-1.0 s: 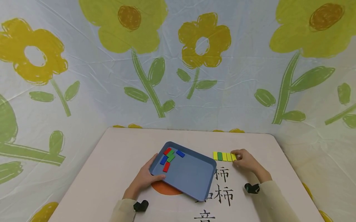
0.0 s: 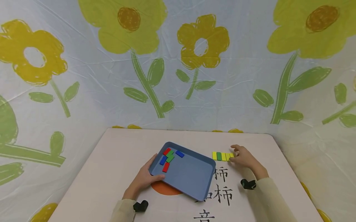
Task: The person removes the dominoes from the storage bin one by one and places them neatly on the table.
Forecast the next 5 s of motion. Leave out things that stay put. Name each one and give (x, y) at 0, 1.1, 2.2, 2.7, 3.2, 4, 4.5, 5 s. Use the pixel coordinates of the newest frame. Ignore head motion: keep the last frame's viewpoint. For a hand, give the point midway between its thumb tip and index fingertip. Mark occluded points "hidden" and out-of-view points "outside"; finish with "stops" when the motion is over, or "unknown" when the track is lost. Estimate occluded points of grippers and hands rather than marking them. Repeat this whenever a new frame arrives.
blue domino: (180, 154) (180, 154) (178, 162) (177, 162) (176, 162) (179, 159) (186, 150) (205, 145)
right hand: (231, 154) (183, 151) (173, 165) (176, 162) (174, 163) (177, 161) (185, 152) (204, 145)

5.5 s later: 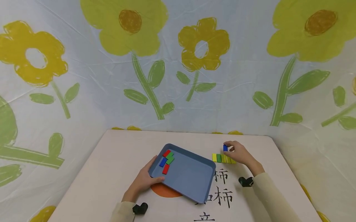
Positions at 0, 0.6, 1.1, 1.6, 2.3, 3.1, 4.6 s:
blue domino: (225, 148) (236, 155) (238, 158) stops
right hand: (225, 149) (236, 157) (238, 160) (237, 161) (238, 155) (193, 150) (172, 163)

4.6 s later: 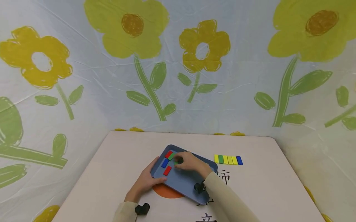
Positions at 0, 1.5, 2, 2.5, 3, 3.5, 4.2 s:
green domino: (177, 161) (190, 154) (212, 150) (236, 153) (247, 158) (245, 160) (244, 160)
right hand: (174, 164) (190, 155) (213, 150) (237, 154) (249, 159) (246, 162) (245, 162)

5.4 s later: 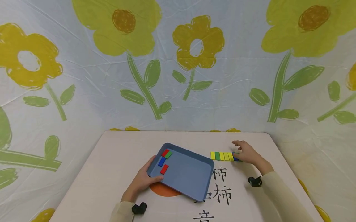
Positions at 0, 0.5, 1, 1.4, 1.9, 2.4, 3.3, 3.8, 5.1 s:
green domino: (169, 155) (169, 155) (169, 155) (169, 155) (169, 156) (170, 156) (183, 148) (200, 145) (242, 154)
right hand: (233, 150) (204, 146) (178, 155) (172, 157) (168, 156) (168, 157) (182, 150) (200, 147) (242, 155)

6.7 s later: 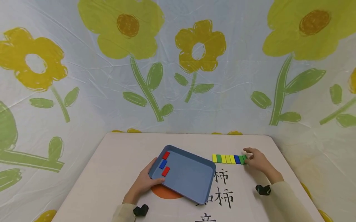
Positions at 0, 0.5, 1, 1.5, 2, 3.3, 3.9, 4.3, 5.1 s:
red domino: (166, 171) (166, 171) (166, 171) (166, 171) (165, 171) (172, 164) (201, 151) (219, 153) (247, 158)
right hand: (245, 157) (223, 146) (194, 149) (174, 159) (165, 170) (172, 165) (201, 153) (220, 154) (249, 159)

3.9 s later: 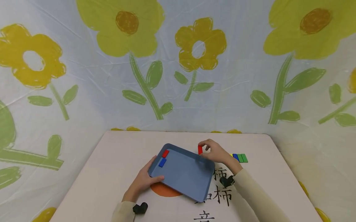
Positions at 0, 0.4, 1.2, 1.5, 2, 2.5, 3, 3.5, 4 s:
red domino: (200, 150) (219, 152) (246, 156) (250, 158) stops
right hand: (200, 151) (219, 153) (248, 158) (252, 160) (252, 160) (251, 158) (239, 146) (211, 145) (187, 149)

